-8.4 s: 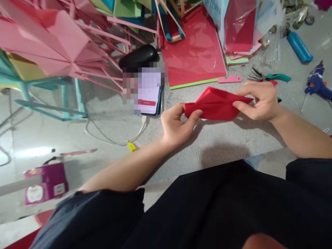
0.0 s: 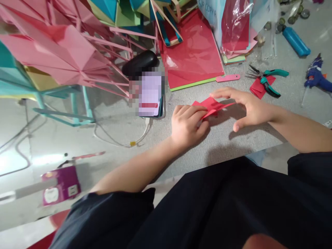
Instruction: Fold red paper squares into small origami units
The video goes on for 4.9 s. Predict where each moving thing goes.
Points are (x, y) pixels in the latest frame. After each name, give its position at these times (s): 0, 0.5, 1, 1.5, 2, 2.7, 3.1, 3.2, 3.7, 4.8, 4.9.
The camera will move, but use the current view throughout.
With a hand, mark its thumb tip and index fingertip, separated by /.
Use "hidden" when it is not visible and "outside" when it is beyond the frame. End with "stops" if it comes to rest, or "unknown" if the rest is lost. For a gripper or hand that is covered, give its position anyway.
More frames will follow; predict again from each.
red folded origami paper: (211, 107) (209, 109) (218, 113) (215, 114) (215, 115) (215, 114) (216, 114) (215, 114) (214, 115) (220, 116) (221, 117)
left hand: (205, 118)/(207, 117) (207, 109)/(200, 113) (203, 118)/(200, 99) (206, 128)/(207, 124) (210, 133)/(208, 128) (214, 135)/(208, 129) (214, 134)/(210, 121) (214, 134)/(212, 116) (218, 134)/(210, 114) (216, 129)/(218, 116) (216, 129)/(217, 115)
right hand: (226, 133)/(208, 104) (219, 118)/(213, 96) (226, 108)/(223, 113) (221, 121)/(221, 126) (222, 127)/(218, 132) (225, 126)/(217, 132) (226, 126)/(216, 134) (225, 126)/(215, 134) (218, 128)/(214, 129) (219, 117)/(215, 115) (218, 116)/(216, 116)

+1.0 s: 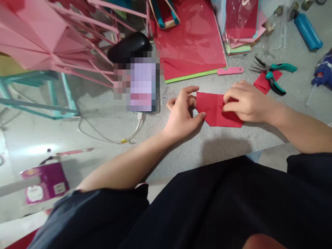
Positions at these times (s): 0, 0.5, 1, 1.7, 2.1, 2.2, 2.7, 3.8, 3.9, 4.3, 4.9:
left hand: (202, 115)/(200, 93) (205, 126)/(206, 122) (209, 132)/(207, 126) (213, 133)/(207, 127) (213, 132)/(210, 119) (214, 133)/(212, 113) (217, 133)/(210, 111) (216, 127)/(219, 114) (216, 127)/(218, 113) (215, 124)/(214, 114) (213, 123)/(210, 119)
right hand: (228, 105)/(224, 110) (222, 119)/(221, 124) (222, 125)/(218, 130) (226, 124)/(216, 130) (226, 125)/(215, 132) (225, 125)/(214, 132) (218, 126)/(213, 127) (219, 115)/(216, 113) (219, 114)/(216, 113) (218, 113)/(216, 112) (216, 115)/(215, 111)

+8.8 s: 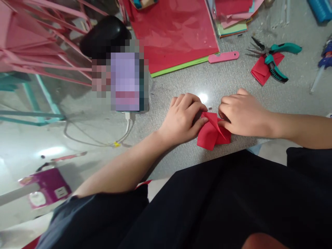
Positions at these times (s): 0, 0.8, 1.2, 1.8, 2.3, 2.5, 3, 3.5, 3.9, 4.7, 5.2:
red folded origami paper: (213, 131) (214, 131) (214, 131) (225, 117) (218, 106) (216, 105) (216, 107) (217, 108) (217, 110) (221, 106) (215, 117)
left hand: (203, 117)/(205, 112) (198, 111)/(202, 112) (201, 116)/(205, 113) (213, 122)/(210, 110) (210, 119)/(206, 112) (208, 118)/(204, 115) (203, 116)/(202, 116) (204, 117)/(201, 116) (207, 120)/(200, 117) (205, 118)/(206, 109) (207, 119)/(214, 111)
right hand: (219, 118)/(225, 120) (217, 117)/(213, 121) (215, 119)/(213, 123) (216, 98)/(218, 94) (216, 116)/(222, 121) (214, 116)/(221, 122) (216, 113)/(209, 113) (215, 114)/(215, 114) (217, 118)/(222, 111) (214, 110)/(211, 100) (217, 119)/(215, 124)

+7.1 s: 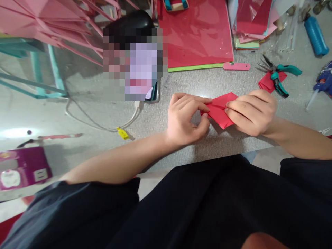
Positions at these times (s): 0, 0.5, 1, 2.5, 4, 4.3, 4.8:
red folded origami paper: (221, 111) (219, 112) (223, 113) (221, 116) (218, 93) (219, 92) (222, 95)
left hand: (203, 114)/(208, 115) (202, 113)/(204, 115) (211, 118)/(210, 118) (204, 120)/(201, 112) (206, 97)/(199, 87) (210, 102)/(200, 91) (211, 107)/(202, 101)
right hand: (228, 110)/(228, 114) (225, 114)/(224, 118) (227, 124)/(228, 119) (225, 117)/(221, 109) (219, 100)/(224, 90) (225, 96)/(238, 85) (226, 99)/(238, 85)

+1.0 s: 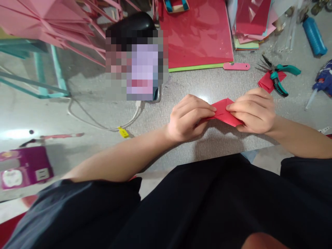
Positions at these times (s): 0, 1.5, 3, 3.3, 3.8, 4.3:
red folded origami paper: (224, 112) (221, 115) (218, 92) (220, 91) (222, 94) (220, 96)
left hand: (212, 117)/(211, 117) (204, 120)/(201, 111) (206, 96)/(199, 87) (210, 101)/(201, 91) (211, 106)/(203, 100) (213, 104)/(202, 106)
right hand: (227, 123)/(228, 118) (225, 117)/(221, 109) (219, 99)/(224, 90) (225, 95)/(238, 84) (226, 98)/(238, 84) (221, 102)/(221, 101)

